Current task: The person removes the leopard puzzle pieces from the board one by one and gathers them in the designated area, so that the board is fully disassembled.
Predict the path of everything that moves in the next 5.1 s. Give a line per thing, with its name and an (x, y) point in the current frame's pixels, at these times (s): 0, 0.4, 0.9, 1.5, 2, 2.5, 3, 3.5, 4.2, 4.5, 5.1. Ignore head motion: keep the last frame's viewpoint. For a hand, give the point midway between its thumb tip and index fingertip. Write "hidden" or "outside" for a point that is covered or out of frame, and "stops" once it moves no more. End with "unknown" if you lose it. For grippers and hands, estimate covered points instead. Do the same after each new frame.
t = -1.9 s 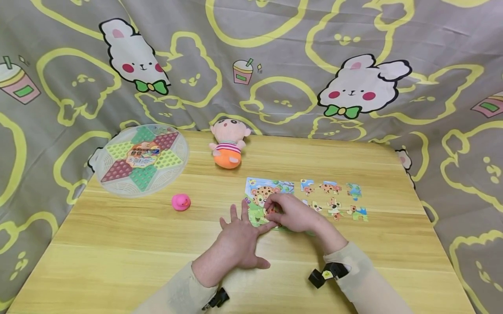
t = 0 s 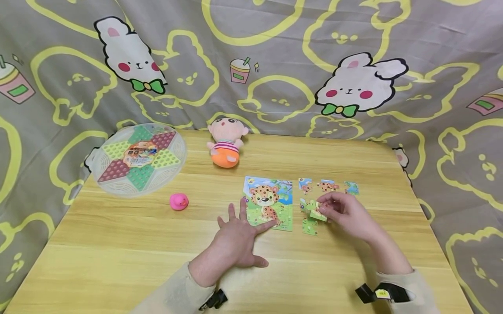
green leopard puzzle piece with orange body patch: (317, 210) (331, 220) (333, 228) (333, 229) hidden hidden hidden hidden hidden hidden (336, 229)
green leopard puzzle corner piece: (284, 221) (284, 221) (284, 221) (284, 221) (284, 221) (284, 221) (285, 217) (284, 216) (285, 213) (295, 214) (345, 222)
right hand: (320, 210) (334, 218) (335, 224) (335, 222) (314, 217) (284, 216) (282, 216) (281, 218) (285, 214) (297, 213) (350, 224)

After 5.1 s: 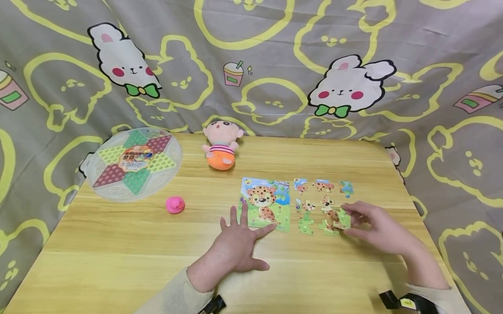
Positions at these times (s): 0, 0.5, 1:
green leopard puzzle corner piece: (340, 220) (354, 228) (356, 229)
right hand: (344, 222) (356, 230) (357, 231)

